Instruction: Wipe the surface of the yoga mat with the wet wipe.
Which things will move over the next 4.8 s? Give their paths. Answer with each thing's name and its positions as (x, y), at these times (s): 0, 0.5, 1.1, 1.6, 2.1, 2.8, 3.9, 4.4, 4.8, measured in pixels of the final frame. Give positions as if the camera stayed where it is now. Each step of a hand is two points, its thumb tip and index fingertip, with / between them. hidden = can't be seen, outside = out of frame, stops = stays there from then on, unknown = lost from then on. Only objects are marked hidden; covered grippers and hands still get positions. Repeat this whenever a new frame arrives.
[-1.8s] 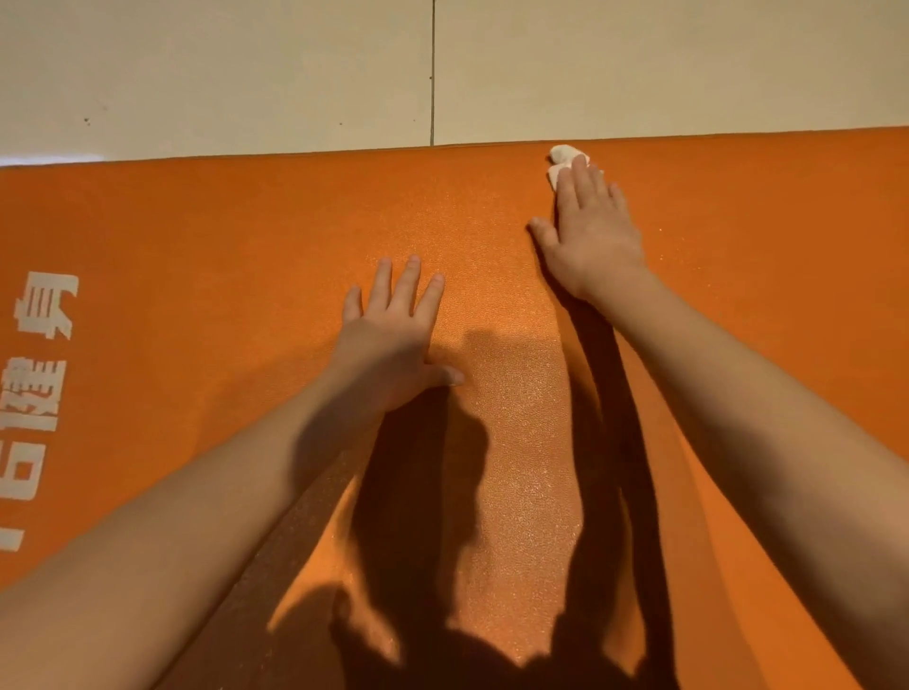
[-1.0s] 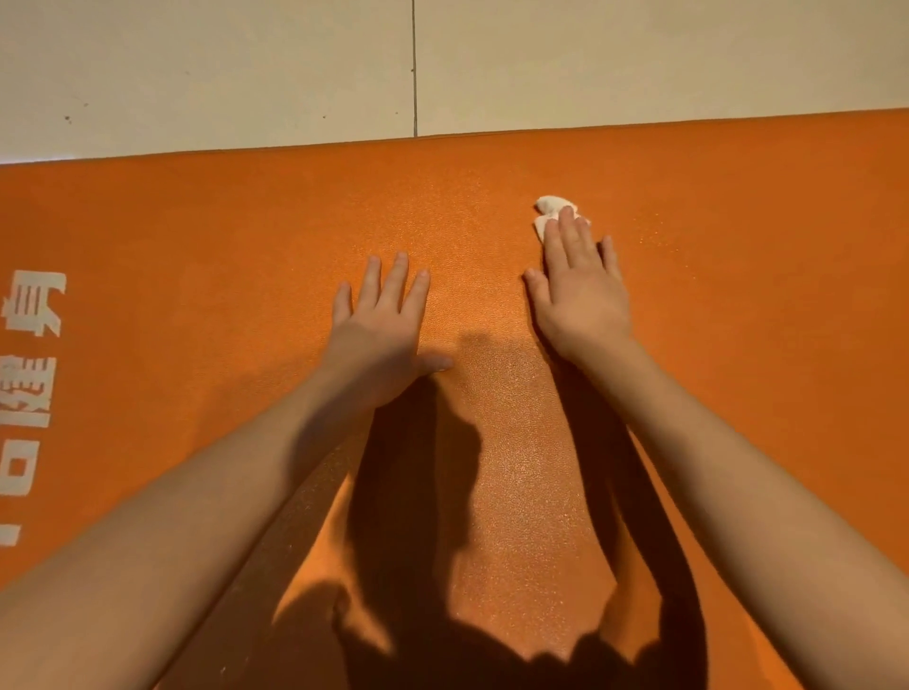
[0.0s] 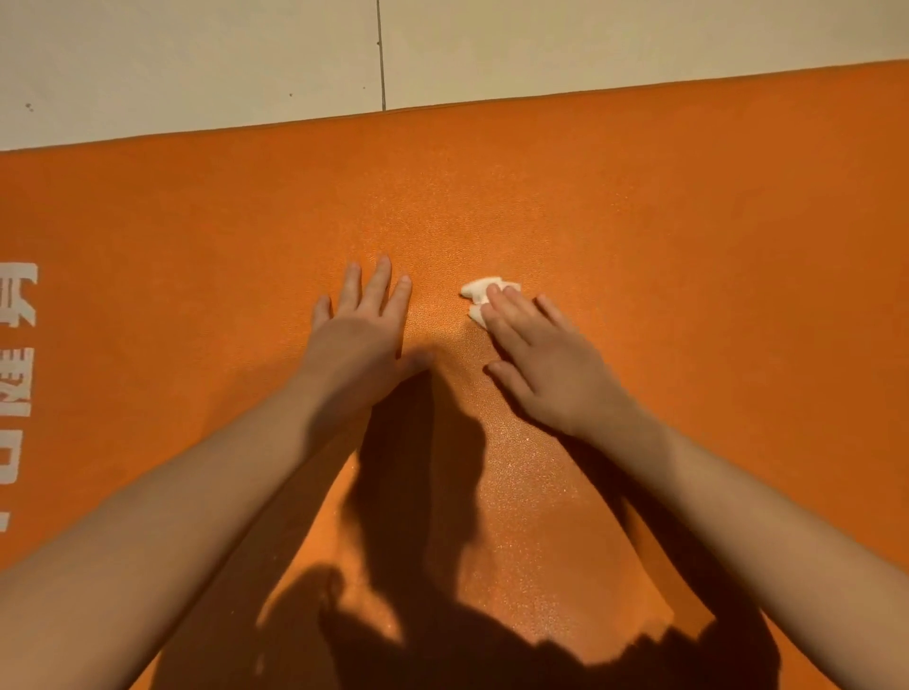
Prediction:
white wet wipe: (489, 299) (544, 290) (500, 381) (521, 394) (560, 409) (541, 478) (558, 537) outside outside
left hand: (435, 352)/(402, 263) (435, 378)/(406, 276) (445, 400)/(415, 308) (446, 442)/(417, 353) (446, 479)/(419, 402) (446, 482)/(422, 410) (456, 564)/(436, 488) stops
right hand: (487, 362)/(488, 307) (533, 349)/(542, 291) (498, 451)/(497, 388) (520, 462)/(518, 394) (548, 466)/(552, 397) (535, 533)/(534, 457) (536, 606)/(538, 506) outside/(528, 657) outside

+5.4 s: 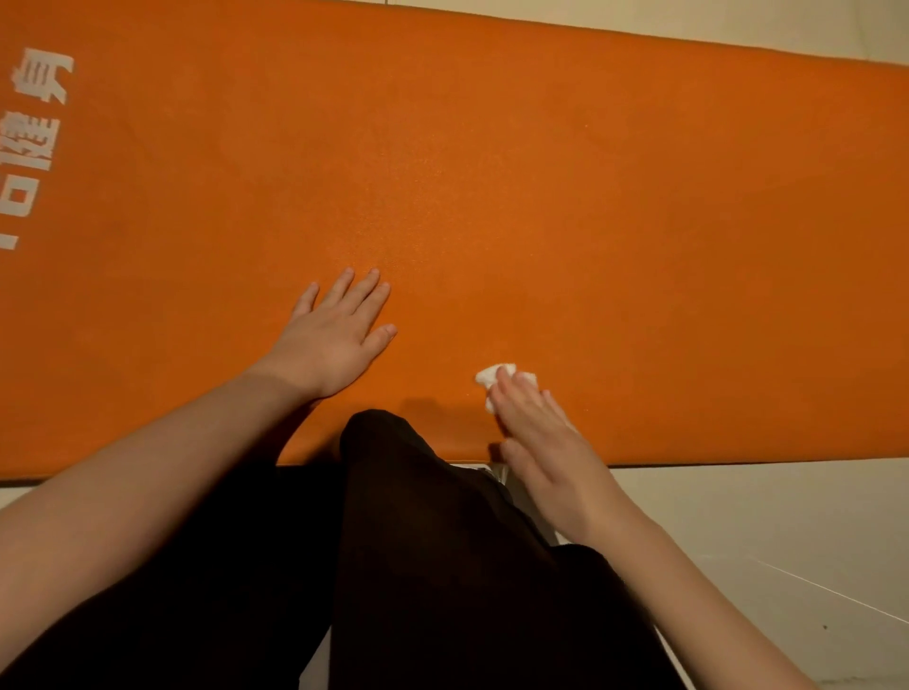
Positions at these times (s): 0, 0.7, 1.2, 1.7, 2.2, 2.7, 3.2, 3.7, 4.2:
white wet wipe: (504, 384) (538, 368) (523, 366) (515, 341) (511, 291) (476, 301) (495, 270) (513, 243) (481, 263)
left hand: (391, 321)/(385, 276) (403, 324)/(383, 279) (397, 333)/(381, 288) (416, 323)/(397, 278) (414, 323)/(397, 276) (420, 311)/(401, 264) (420, 311)/(402, 265) (426, 286)/(404, 239) (422, 290)/(404, 243)
right hand: (496, 437)/(492, 377) (507, 409)/(523, 353) (511, 409)/(505, 351) (515, 372)/(504, 324) (488, 318)/(497, 277) (463, 337)/(464, 289) (486, 300)/(487, 256) (486, 274)/(503, 231) (466, 298)/(472, 250)

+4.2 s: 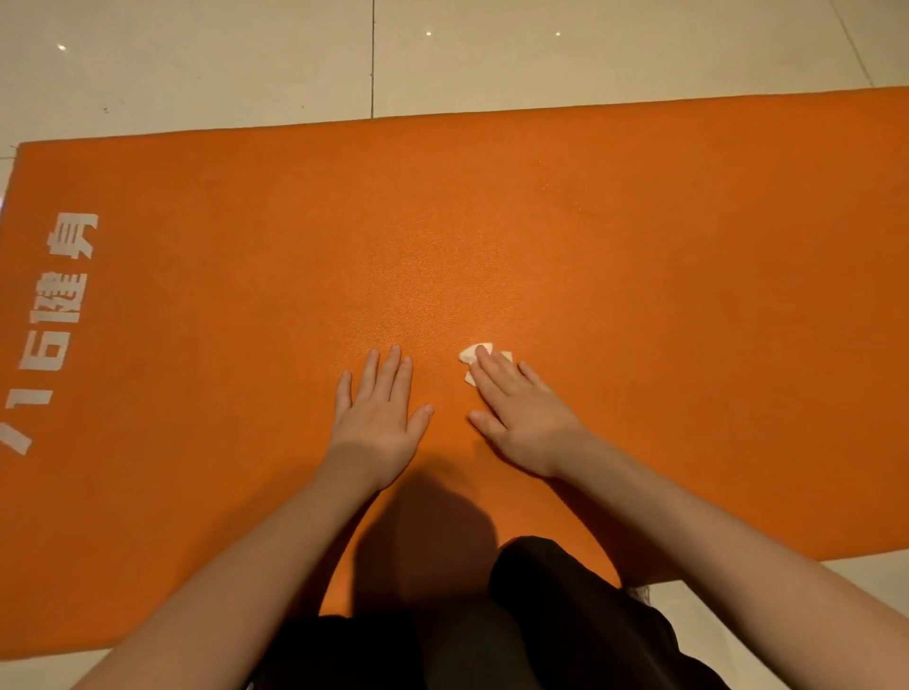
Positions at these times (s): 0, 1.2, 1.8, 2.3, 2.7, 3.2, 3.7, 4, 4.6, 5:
white wet wipe: (483, 363) (468, 310) (528, 239) (491, 220) (483, 209) (496, 166) (516, 119) (537, 112) (533, 150) (559, 171)
left hand: (426, 397)/(405, 348) (437, 350)/(415, 307) (434, 326)/(425, 287) (436, 328)/(425, 297) (443, 256)/(425, 208) (449, 256)/(434, 197) (467, 256)/(444, 194) (481, 272)/(459, 198) stops
right hand: (470, 403)/(473, 349) (469, 357)/(463, 314) (501, 273)/(523, 232) (473, 254)/(482, 216) (470, 247)/(475, 211) (494, 198)/(490, 163) (495, 144)/(509, 111) (513, 136)/(532, 104) (524, 183)/(530, 143) (548, 205)/(557, 166)

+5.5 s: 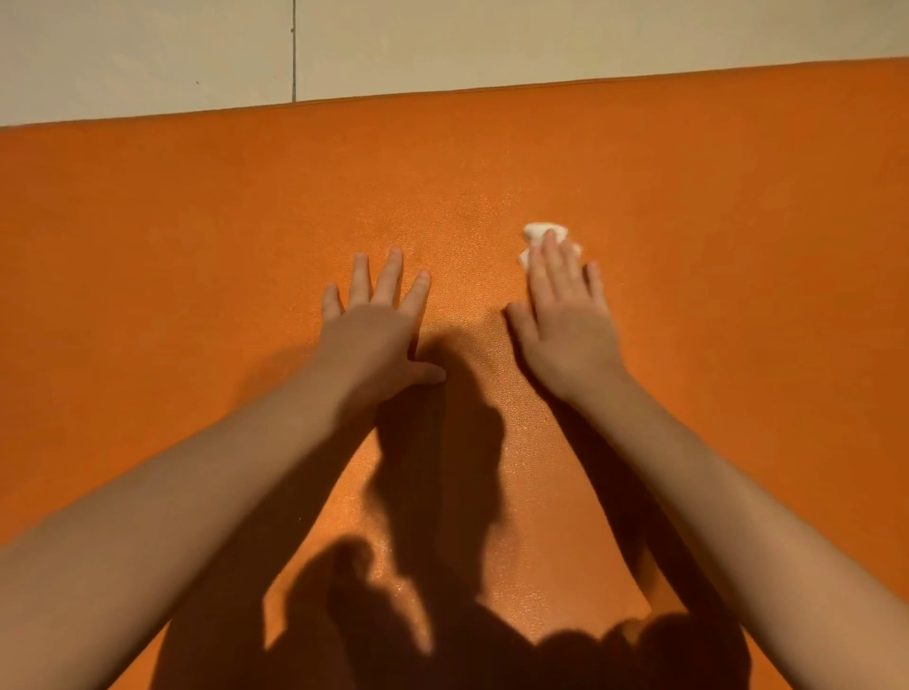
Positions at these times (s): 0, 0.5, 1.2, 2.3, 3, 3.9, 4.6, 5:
white wet wipe: (548, 246) (523, 337) (535, 420) (571, 499) (586, 652) outside (661, 682) (656, 638)
left hand: (444, 368)/(423, 259) (449, 368)/(424, 261) (461, 473)/(443, 374) (469, 545)/(449, 458) (477, 582)/(456, 492) (475, 583)/(453, 496) (503, 623)/(473, 526) (521, 574)/(479, 493)
right hand: (510, 297)/(535, 238) (513, 395)/(516, 340) (518, 489)/(516, 403) (553, 556)/(550, 479) outside/(568, 604) outside outside/(646, 646) outside/(641, 603)

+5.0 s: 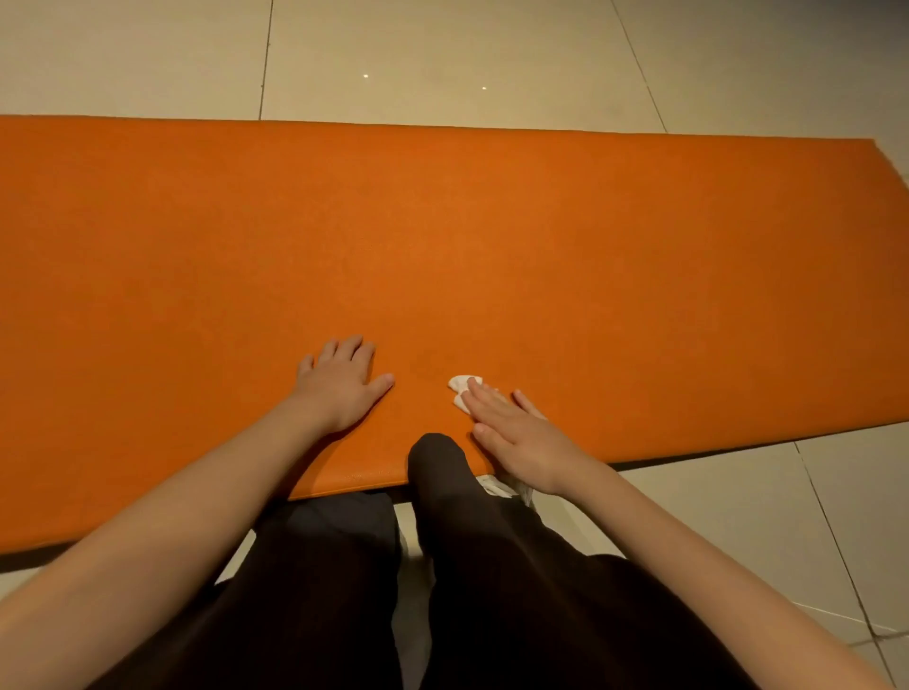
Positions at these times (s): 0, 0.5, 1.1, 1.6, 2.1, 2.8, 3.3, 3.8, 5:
white wet wipe: (470, 394) (481, 352) (440, 347) (443, 332) (466, 283) (447, 257) (449, 234) (413, 236) (413, 186)
left hand: (391, 371)/(369, 339) (396, 364)/(375, 328) (401, 352)/(378, 317) (400, 350)/(380, 312) (403, 347)/(381, 318) (396, 319)/(375, 292) (390, 302)/(369, 261) (379, 271)/(358, 228) (392, 261)/(370, 197)
right hand: (476, 422)/(464, 383) (474, 380)/(473, 346) (429, 378)/(430, 340) (440, 357)/(437, 321) (447, 310)/(458, 279) (439, 283)/(443, 254) (431, 258)/(441, 231) (405, 266)/(405, 238) (406, 212)/(407, 184)

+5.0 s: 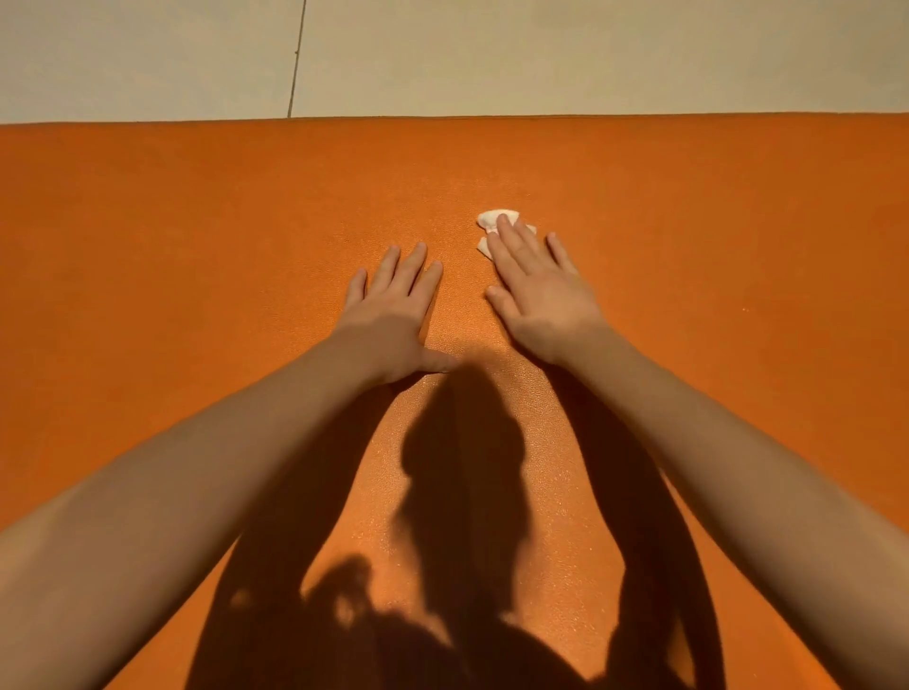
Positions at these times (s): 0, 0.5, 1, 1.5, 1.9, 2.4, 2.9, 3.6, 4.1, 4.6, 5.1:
white wet wipe: (503, 233) (512, 194) (531, 150) (501, 138) (539, 156) (609, 177) (556, 270) (582, 327) (567, 399) (621, 389) (600, 440)
left hand: (460, 358)/(435, 249) (461, 339)/(439, 224) (459, 341)/(438, 223) (460, 341)/(438, 226) (462, 342)/(440, 226) (468, 360)/(455, 255) (475, 363)/(462, 272) (487, 428)/(464, 321) (484, 446)/(463, 351) (485, 475)/(463, 389) (495, 508)/(461, 420)
right hand: (487, 280)/(494, 225) (500, 237)/(506, 183) (499, 189)/(527, 142) (473, 185)/(493, 133) (519, 206)/(536, 149) (563, 216)/(602, 169) (524, 314)/(545, 262) (546, 370)/(570, 311) (558, 464)/(555, 387) (594, 435)/(612, 375) (570, 488)/(587, 421)

